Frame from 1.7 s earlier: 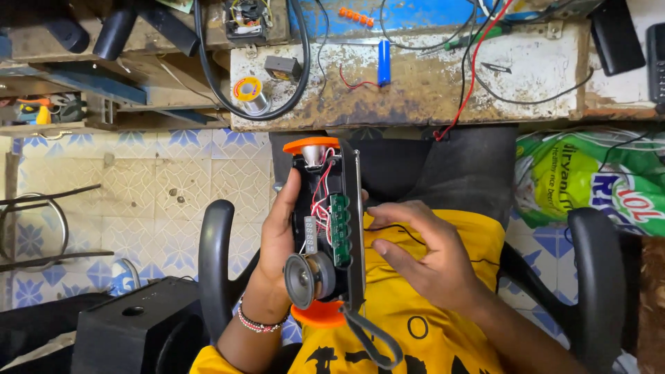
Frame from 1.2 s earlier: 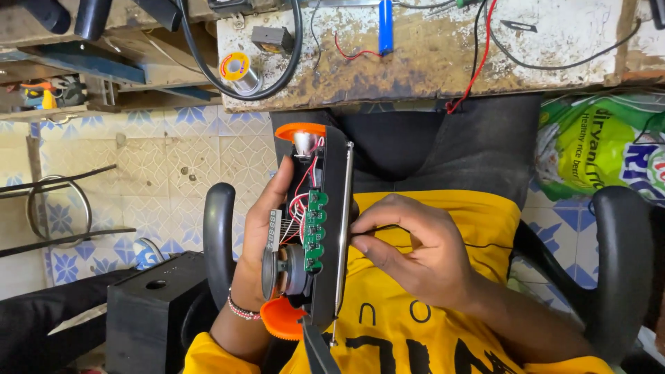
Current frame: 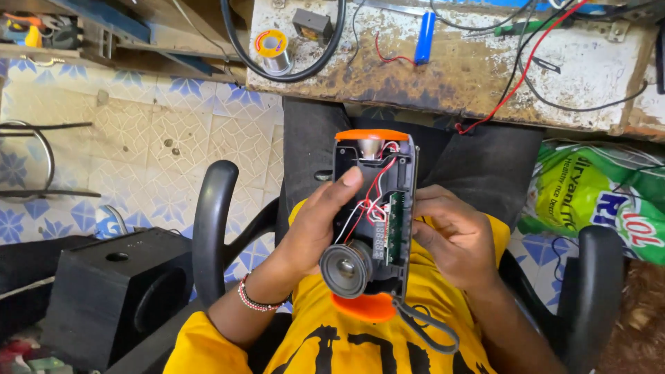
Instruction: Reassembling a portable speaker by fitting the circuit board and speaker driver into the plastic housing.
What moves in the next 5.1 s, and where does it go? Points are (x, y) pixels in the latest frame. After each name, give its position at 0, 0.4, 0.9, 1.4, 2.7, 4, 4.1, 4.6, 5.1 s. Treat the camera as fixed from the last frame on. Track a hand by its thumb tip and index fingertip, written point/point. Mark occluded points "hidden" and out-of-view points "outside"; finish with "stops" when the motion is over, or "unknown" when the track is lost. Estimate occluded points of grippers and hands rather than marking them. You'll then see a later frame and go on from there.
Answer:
open black and orange portable speaker: (371, 223) (381, 222) (380, 222) (383, 222) (394, 204) (393, 207) (388, 207) (366, 226) (359, 219)
blue cylindrical battery with wire lead: (425, 37) (425, 37) (425, 37) (425, 37) (425, 37) (425, 37) (425, 37) (423, 37) (430, 80)
left hand: (361, 170)/(385, 180) (377, 193)/(379, 209) (378, 202)/(383, 198) (385, 199)/(390, 199) (404, 239)/(392, 168) (399, 216)/(392, 169) (393, 206)/(389, 172) (375, 209)/(379, 203) (367, 208)/(364, 200)
right hand: (406, 224)/(402, 216) (406, 226)/(405, 216) (404, 227)/(404, 213) (405, 227)/(404, 214) (410, 257)/(434, 193) (430, 230)/(430, 197) (424, 231)/(424, 197) (386, 69)/(393, 49) (443, 9)/(447, 1)

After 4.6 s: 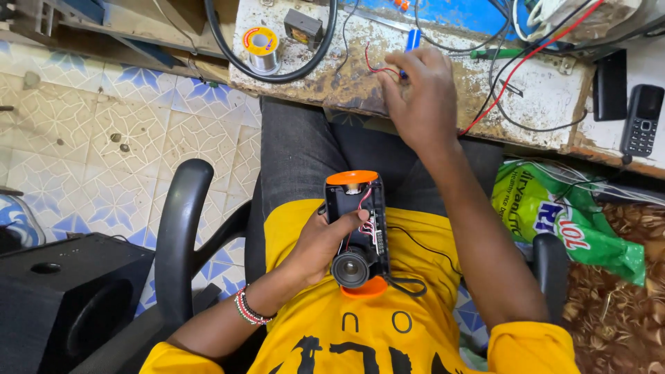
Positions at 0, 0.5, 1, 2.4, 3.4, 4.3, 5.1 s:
open black and orange portable speaker: (356, 231) (351, 224) (353, 222) (362, 229) (369, 230) (366, 239) (365, 268)
blue cylindrical battery with wire lead: (410, 49) (411, 87) hidden hidden hidden hidden hidden
left hand: (366, 214)/(368, 208) (359, 213)/(354, 205) (372, 211)/(355, 210) (370, 222)/(359, 205) (380, 229)/(366, 199) (378, 247)/(382, 237) (370, 286)/(389, 247)
right hand: (380, 77)/(388, 58) (454, 26)/(458, 18) (412, 232)/(409, 223) (397, 275)/(395, 249) (396, 236)/(401, 246) (390, 246)/(399, 255) (401, 266)/(394, 260)

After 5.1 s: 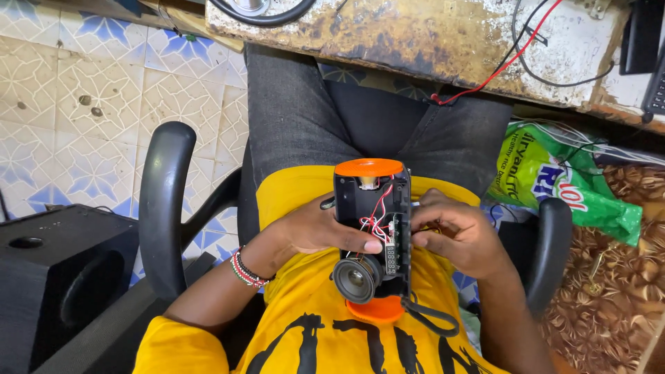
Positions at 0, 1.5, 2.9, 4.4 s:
open black and orange portable speaker: (372, 237) (380, 211) (373, 209) (338, 262)
left hand: (378, 256)/(399, 214) (400, 226)/(396, 192) (380, 210)/(383, 198) (351, 265)/(384, 271)
right hand: (411, 235)/(403, 227) (413, 229)/(422, 231) (413, 236)/(415, 241) (417, 296)/(402, 280)

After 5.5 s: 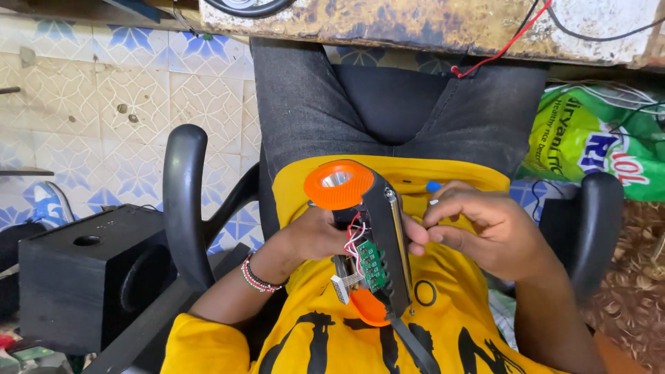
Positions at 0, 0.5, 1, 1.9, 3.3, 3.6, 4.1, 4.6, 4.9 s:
open black and orange portable speaker: (362, 241) (377, 199) (390, 200) (382, 198) (389, 190) (390, 189) (395, 190) (401, 191) (402, 191)
blue cylindrical battery with wire lead: (435, 188) (479, 190) (437, 209) (435, 210) (444, 197) hidden hidden hidden hidden
left hand: (365, 249)/(415, 237) (377, 198)/(380, 192) (392, 199)/(388, 181) (399, 214)/(382, 177) (405, 200)/(378, 158) (406, 203)/(377, 156) (405, 206)/(377, 160) (405, 212)/(382, 161) (407, 213)/(383, 162)
right hand: (432, 233)/(426, 229) (428, 237)/(431, 215) (415, 226)/(437, 237) (448, 234)/(443, 224) (432, 200)/(435, 204) (422, 194)/(428, 198) (420, 202)/(426, 199) (434, 204)/(436, 207) (435, 206)/(442, 213)

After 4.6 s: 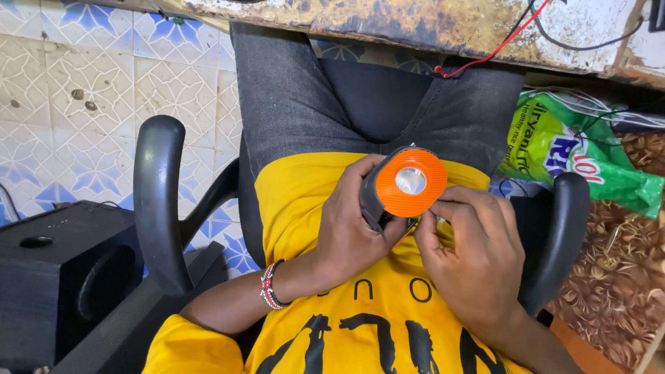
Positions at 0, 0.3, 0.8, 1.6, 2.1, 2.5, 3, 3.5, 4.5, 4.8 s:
right hand: (434, 205)/(436, 209) (434, 207)/(442, 215) (425, 204)/(429, 201) (427, 201)/(430, 199) (417, 197)/(421, 196) (428, 208)/(432, 203) (430, 210)/(433, 206) (430, 204)/(433, 209) (433, 205)/(434, 199) (434, 205)/(434, 200)

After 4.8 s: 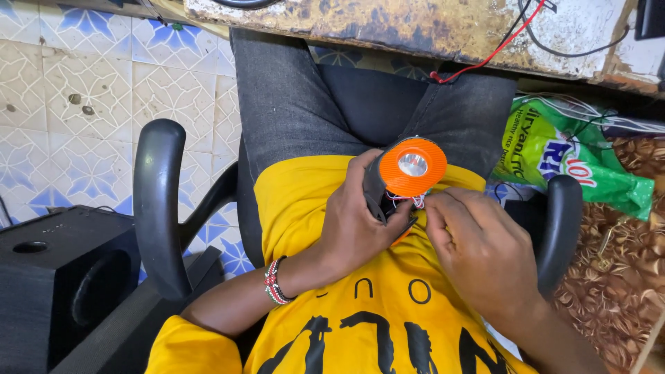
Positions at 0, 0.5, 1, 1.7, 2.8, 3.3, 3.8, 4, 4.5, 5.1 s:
open black and orange portable speaker: (402, 186) (401, 186) (404, 187) (393, 182) (380, 174) (377, 180) (381, 159) (378, 182) (383, 153) (390, 154)
blue cylindrical battery with wire lead: hidden hidden hidden hidden hidden hidden hidden (448, 203) (464, 191) (475, 186)
left hand: (409, 202)/(380, 154) (408, 201)/(379, 154) (408, 203)/(382, 154) (405, 192)/(376, 147) (409, 209)/(386, 145) (397, 215)/(388, 145) (402, 229)/(410, 169) (406, 223)/(396, 179) (406, 166)/(367, 101) (413, 165)/(388, 107)

